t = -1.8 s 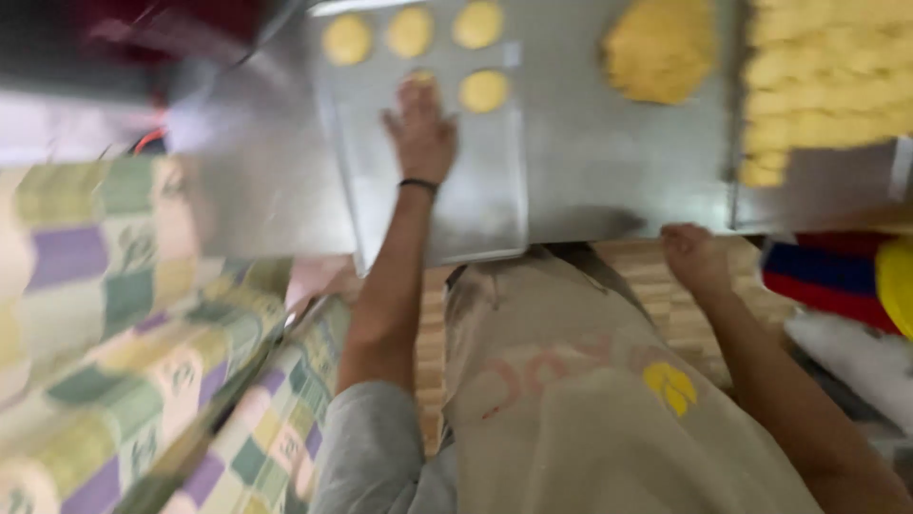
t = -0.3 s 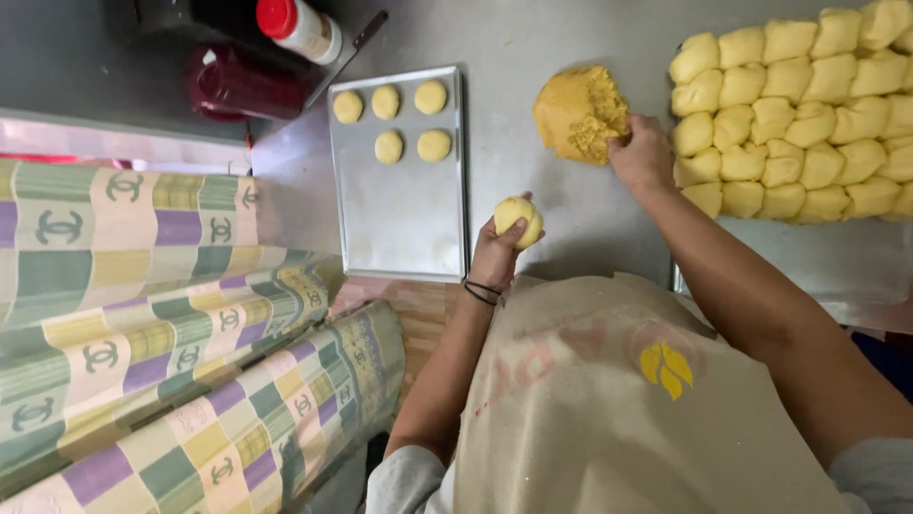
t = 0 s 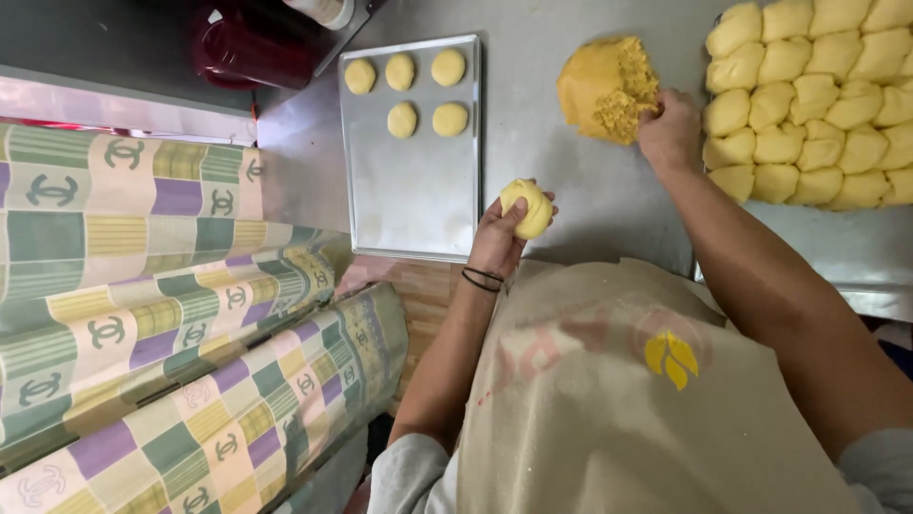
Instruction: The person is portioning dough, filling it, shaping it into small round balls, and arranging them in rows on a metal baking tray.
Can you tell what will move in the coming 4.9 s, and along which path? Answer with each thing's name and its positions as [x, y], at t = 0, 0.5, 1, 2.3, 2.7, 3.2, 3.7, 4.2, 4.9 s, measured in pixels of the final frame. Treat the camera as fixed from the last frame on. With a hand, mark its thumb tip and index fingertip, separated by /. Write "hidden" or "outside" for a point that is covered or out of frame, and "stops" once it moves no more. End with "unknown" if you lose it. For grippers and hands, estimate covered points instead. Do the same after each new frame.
pale yellow dough ball: [526, 208] [476, 195] [512, 185] [556, 201] [538, 183] [541, 190] [538, 200] [534, 235] [530, 243]
piece of golden filling: hidden [657, 119] [491, 187] [555, 213] [523, 196] hidden hidden hidden hidden
left hand: [525, 201]/[533, 185] [470, 186]/[476, 172] [501, 178]/[513, 168] [554, 194]/[562, 160] [522, 189]/[541, 143] [545, 228]/[548, 154] [540, 213]/[539, 174] [523, 254]/[546, 226] [523, 239]/[550, 225]
right hand: [652, 111]/[654, 109] [654, 120]/[666, 107] [501, 194]/[502, 178] [562, 199]/[576, 165] [530, 193]/[539, 164] [542, 198]/[546, 180] [537, 221]/[566, 194] [535, 245]/[542, 242] [526, 229]/[559, 188]

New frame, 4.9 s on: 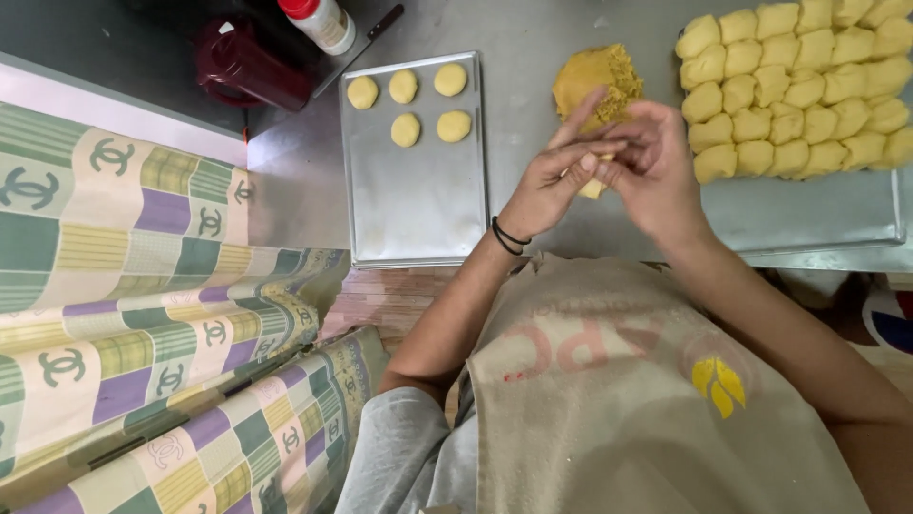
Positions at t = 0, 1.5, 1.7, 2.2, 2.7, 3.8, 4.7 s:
pale yellow dough ball: [596, 174] [622, 206] [609, 209] [452, 165] [370, 128] stops
pale yellow dough ball: hidden hidden hidden hidden hidden [882, 152] [511, 164]
left hand: [595, 164]/[620, 148] [526, 229]/[522, 210] [515, 247]/[513, 221] [404, 223]/[401, 210] [382, 146]/[365, 123] [578, 209]/[583, 182] [517, 150]/[503, 142]
right hand: [592, 160]/[626, 112] [646, 149]/[647, 156] [617, 177]/[620, 152] [456, 174]/[459, 160] [447, 222]/[440, 227] [867, 142]/[885, 152] [619, 98]/[633, 80]

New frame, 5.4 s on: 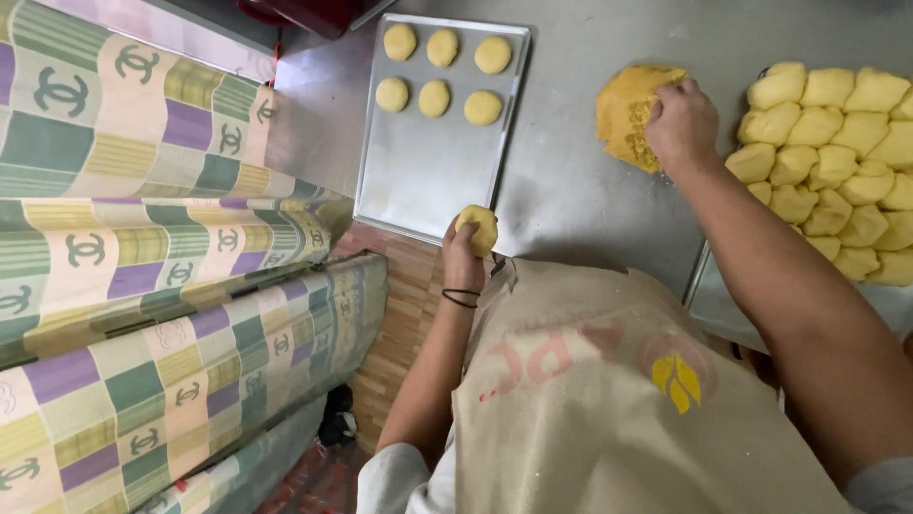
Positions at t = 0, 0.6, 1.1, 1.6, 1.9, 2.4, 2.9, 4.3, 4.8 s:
pale yellow dough ball: [476, 228] [517, 200] [525, 178] [521, 210] [584, 233] [632, 273] [588, 263] [621, 249] [577, 235]
piece of golden filling: hidden [629, 150] [535, 189] [530, 211] hidden hidden hidden hidden hidden
left hand: [476, 225]/[480, 213] [506, 184]/[516, 181] [533, 166]/[542, 150] [544, 200]/[553, 173] [582, 226]/[599, 195] [640, 236]/[653, 232] [595, 245]/[624, 235] [521, 244]/[516, 215] [442, 220]/[438, 203]
right hand: [658, 102]/[658, 95] [636, 166]/[638, 133] [521, 201]/[526, 174] [513, 239]/[533, 200] [593, 236]/[615, 203] [652, 243]/[652, 233] [603, 237]/[629, 213] [640, 206]/[654, 182] [582, 233]/[600, 214]

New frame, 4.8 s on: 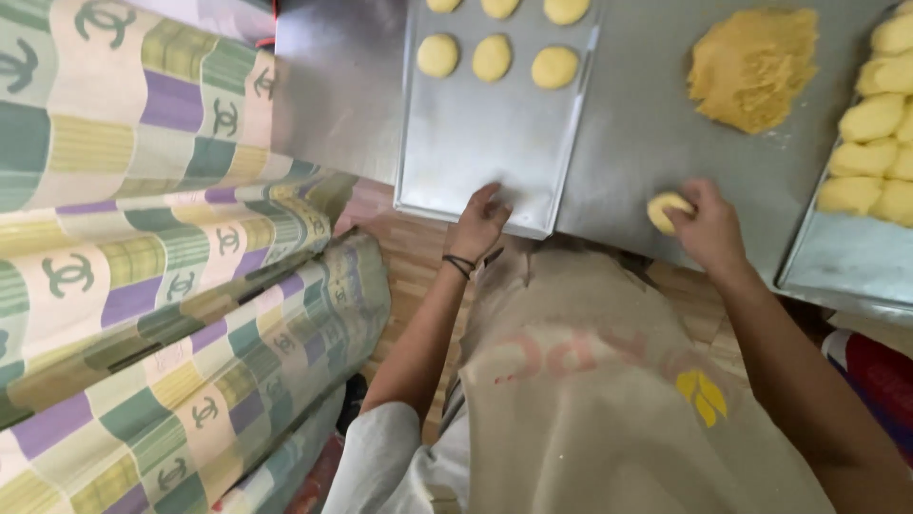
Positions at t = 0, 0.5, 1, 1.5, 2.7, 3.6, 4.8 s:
pale yellow dough ball: [668, 213] [535, 122] stops
pale yellow dough ball: hidden hidden hidden outside [580, 230] [635, 151] [729, 187]
left hand: [509, 206]/[496, 186] [540, 157]/[525, 118] [558, 148]/[545, 107] [698, 223]/[714, 189] [604, 230]/[603, 207] [652, 145]/[649, 137] [754, 226]/[757, 171]
right hand: [668, 210]/[687, 187] [581, 209]/[583, 205] [742, 282]/[739, 272] outside [769, 20]/[788, 21] [783, 133]/[783, 112] [782, 220]/[800, 197]

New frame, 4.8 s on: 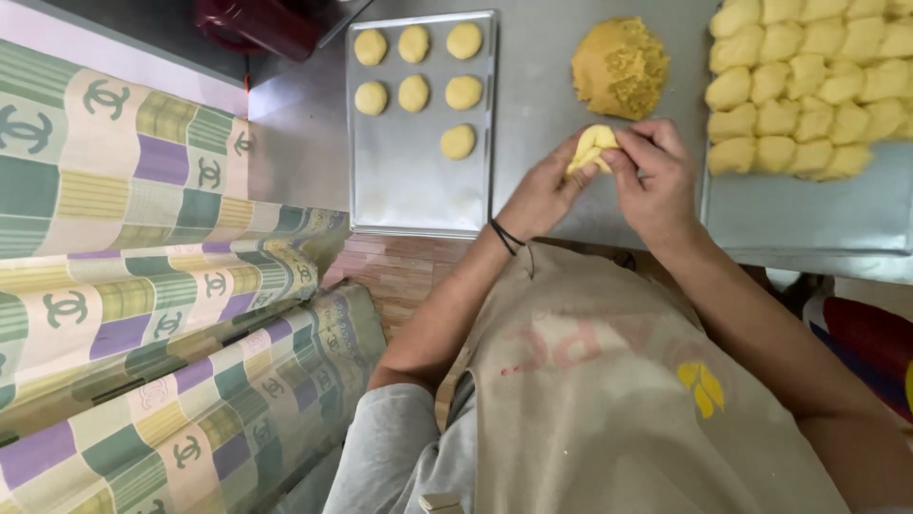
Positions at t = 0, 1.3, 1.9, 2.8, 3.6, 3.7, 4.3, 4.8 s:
pale yellow dough ball: [593, 148] [606, 141] [623, 210] [455, 196] stops
pale yellow dough ball: [846, 161] [846, 161] hidden hidden [835, 157] [846, 147] [615, 151] [461, 219]
left hand: [601, 166]/[596, 124] [597, 135]/[575, 60] [517, 216]/[505, 191] [440, 210]/[423, 182] [547, 230]/[547, 191] [587, 230]/[593, 195] [609, 141]/[624, 135] [468, 217]/[470, 217]
right hand: [606, 149]/[613, 128] [602, 172]/[611, 125] [644, 142]/[650, 127] [462, 230]/[456, 222] [846, 136]/[848, 153] [819, 136]/[844, 139] [602, 160]/[629, 115] [632, 71]/[650, 52]

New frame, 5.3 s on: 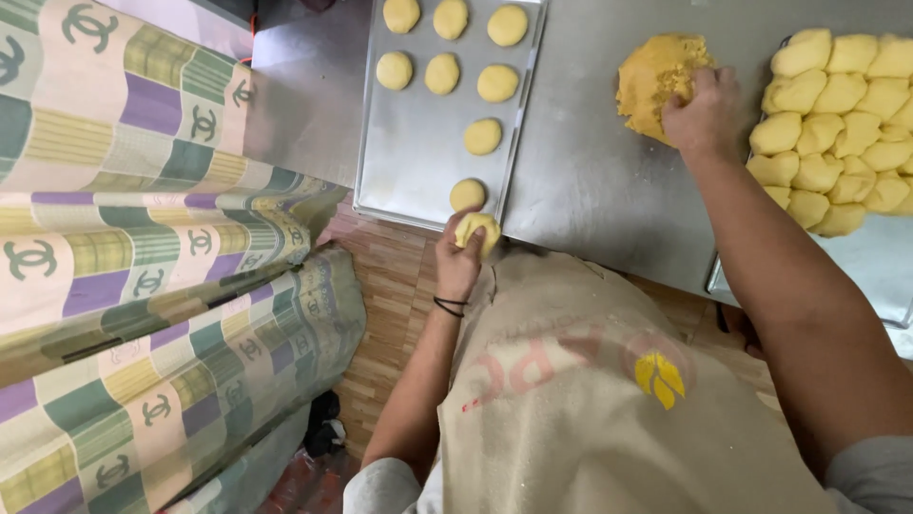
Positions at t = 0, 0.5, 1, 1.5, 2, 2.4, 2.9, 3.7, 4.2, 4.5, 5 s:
pale yellow dough ball: [478, 233] [491, 258] [544, 200] [569, 206] [593, 200] [634, 208] [671, 213] [662, 216] [640, 230] [636, 229] [501, 169]
piece of golden filling: hidden hidden [613, 178] [570, 203] [588, 203] hidden hidden hidden hidden hidden hidden
left hand: [480, 228]/[479, 211] [491, 254]/[484, 243] [524, 178]/[535, 168] [563, 180]/[578, 160] [594, 213]/[611, 160] [625, 180]/[626, 174] [652, 205]/[684, 169] [666, 203]/[648, 121] [570, 233]/[557, 205] [517, 238]/[509, 215] [410, 204]/[409, 191]
right hand: [679, 95]/[694, 75] [691, 92]/[698, 71] [622, 192]/[621, 161] [596, 194]/[613, 167] [600, 219]/[612, 192] [637, 222]/[647, 221] [678, 216]/[674, 200] [679, 208]/[679, 193] [630, 227]/[640, 225] [658, 186]/[668, 162] [502, 174]/[506, 160]

